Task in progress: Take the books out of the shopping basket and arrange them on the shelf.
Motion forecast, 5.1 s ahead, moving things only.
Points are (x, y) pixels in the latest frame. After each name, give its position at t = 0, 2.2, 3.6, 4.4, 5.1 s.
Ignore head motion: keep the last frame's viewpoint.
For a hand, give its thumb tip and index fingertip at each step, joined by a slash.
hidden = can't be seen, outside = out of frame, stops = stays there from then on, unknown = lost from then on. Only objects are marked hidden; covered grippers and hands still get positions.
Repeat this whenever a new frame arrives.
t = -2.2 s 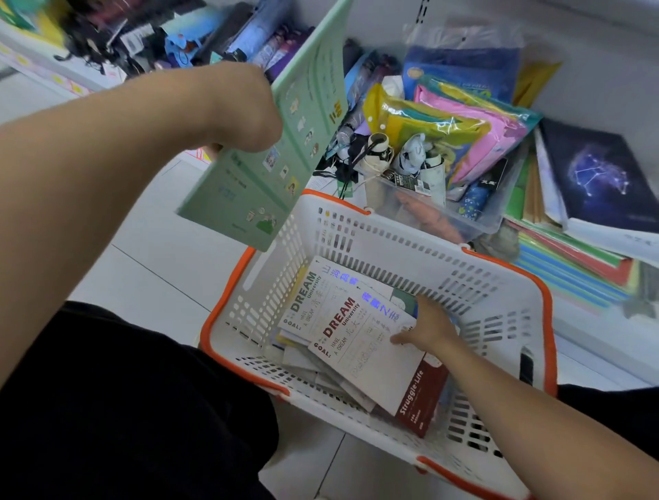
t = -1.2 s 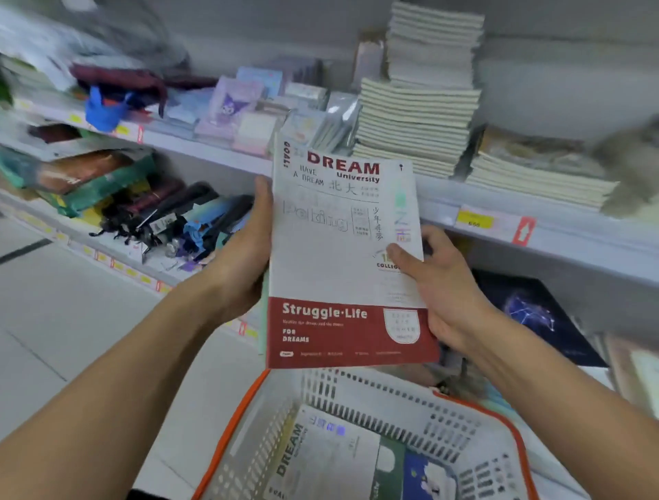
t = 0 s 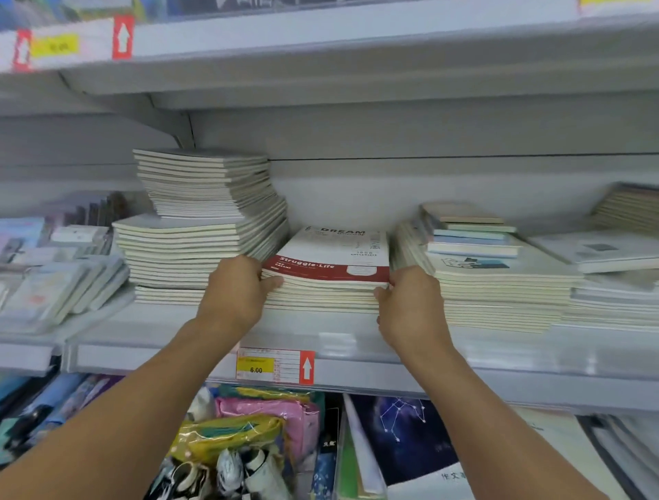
red and white DREAM notebook: (332, 256) hidden (240, 306) hidden hidden
green and white DREAM notebook: hidden outside outside (285, 212) hidden
pale watercolor house notebook: hidden outside outside (343, 266) (334, 247)
left hand: (281, 274)/(264, 287) outside outside (272, 275)/(288, 264) (291, 271)/(280, 272)
right hand: (383, 291)/(383, 300) outside outside/(114, 498) (366, 280)/(365, 267) (382, 284)/(378, 286)

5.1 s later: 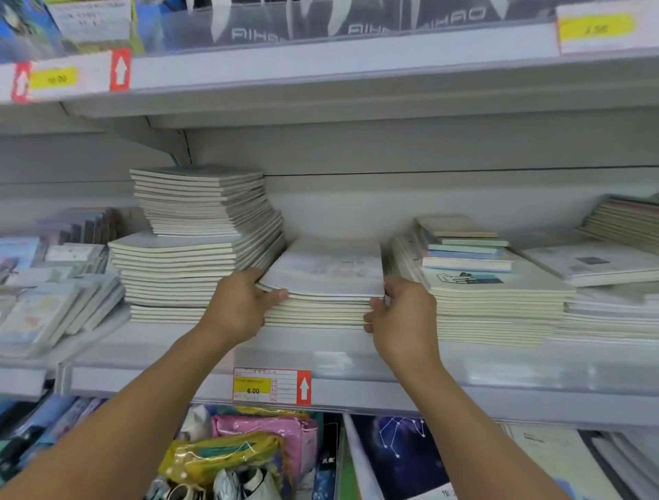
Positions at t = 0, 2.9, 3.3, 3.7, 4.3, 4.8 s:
left hand: (288, 288)/(277, 290) outside outside outside outside outside
right hand: (378, 300)/(374, 302) outside outside outside outside outside

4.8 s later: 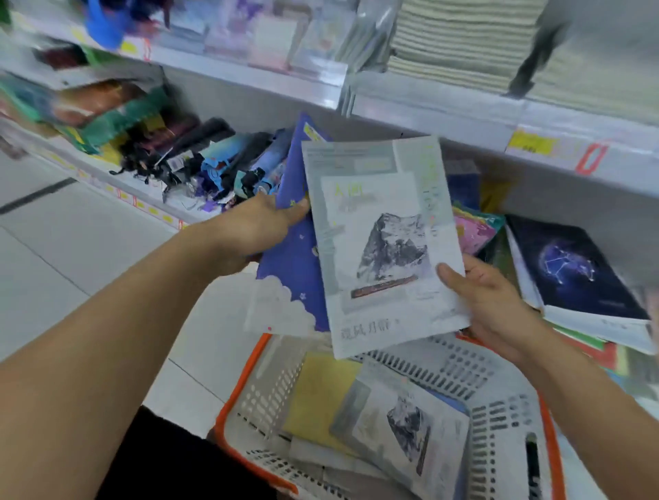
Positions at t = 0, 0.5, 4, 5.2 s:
dark blue astronaut notebook: (293, 247) (420, 55) hidden hidden
grey mountain cover notebook: (384, 245) (631, 34) hidden hidden
grey mountain cover notebook: (404, 428) (404, 428) (278, 283) outside
yellow notebook: (321, 400) (321, 400) (362, 354) outside
left hand: (310, 199)/(306, 229) (481, 79)/(475, 98) (259, 266)/(248, 274) outside
right hand: (438, 270)/(421, 255) (603, 129)/(625, 76) (385, 298)/(388, 295) outside

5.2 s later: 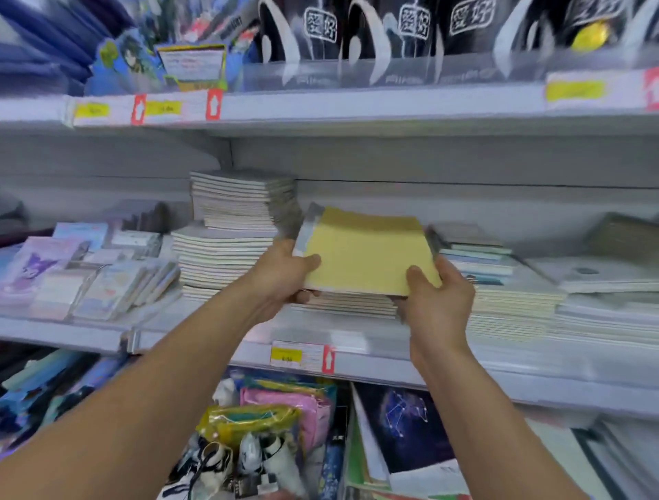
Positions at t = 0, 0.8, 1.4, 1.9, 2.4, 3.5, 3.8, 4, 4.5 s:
yellow notebook: (369, 253) (356, 253) hidden hidden hidden hidden hidden hidden (265, 300)
left hand: (318, 256)/(322, 251) (324, 272)/(314, 268) outside unknown
right hand: (411, 267)/(412, 254) (384, 278)/(390, 276) outside outside outside outside outside outside/(207, 471) outside/(121, 479)

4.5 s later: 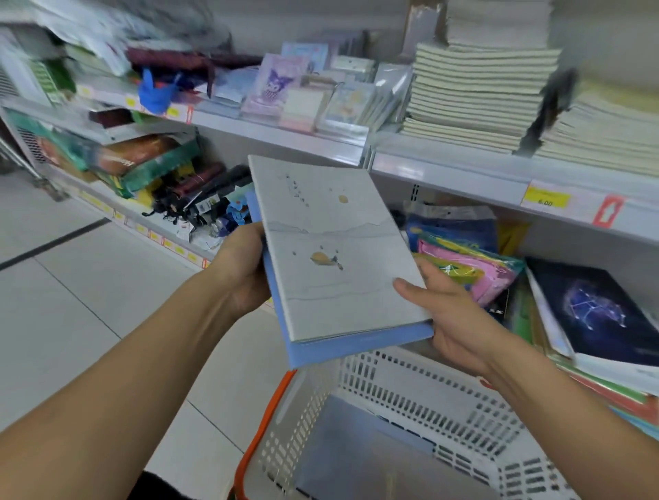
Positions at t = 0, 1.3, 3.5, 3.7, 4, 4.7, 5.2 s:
blue notebook with cartoon front: (335, 346) outside hidden hidden hidden hidden hidden
white notebook with small planets: (335, 249) outside hidden hidden hidden hidden hidden
grey notebook with brown landscape: (422, 482) hidden hidden (302, 370) (304, 364) (334, 333) (399, 405)
lavender blue cloud notebook: (350, 454) (350, 454) (350, 454) (360, 470) (365, 474) (361, 293) (442, 260)
left hand: (275, 222)/(301, 222) (633, 114)/(609, 99) unknown
right hand: (395, 284)/(385, 259) outside (383, 463)/(400, 426) outside/(413, 450) (404, 477)/(412, 456) (357, 346)/(347, 317) (444, 243)/(440, 244)

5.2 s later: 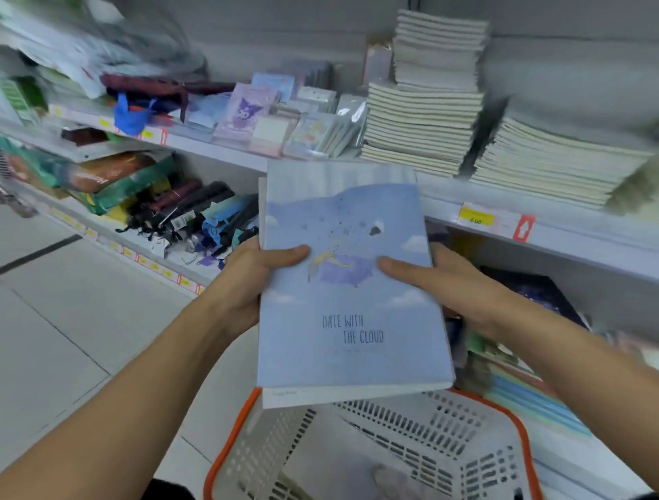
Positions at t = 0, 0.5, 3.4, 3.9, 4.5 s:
grey notebook with brown landscape: (329, 395) (577, 173) hidden hidden hidden
lavender blue cloud notebook: (352, 276) (658, 119) hidden hidden hidden
pale watercolor house notebook: (376, 474) hidden (384, 327) (313, 353) (301, 352)
white notebook with green spine: (309, 459) (309, 459) (309, 459) (309, 459) (333, 479)
left hand: (310, 254)/(316, 237) (543, 121)/(539, 126) (337, 371)/(317, 384) (302, 350)/(296, 356) (294, 341)/(288, 346)
right hand: (374, 260)/(382, 259) outside (392, 374)/(380, 358) (355, 412)/(365, 423) (368, 485)/(395, 460)

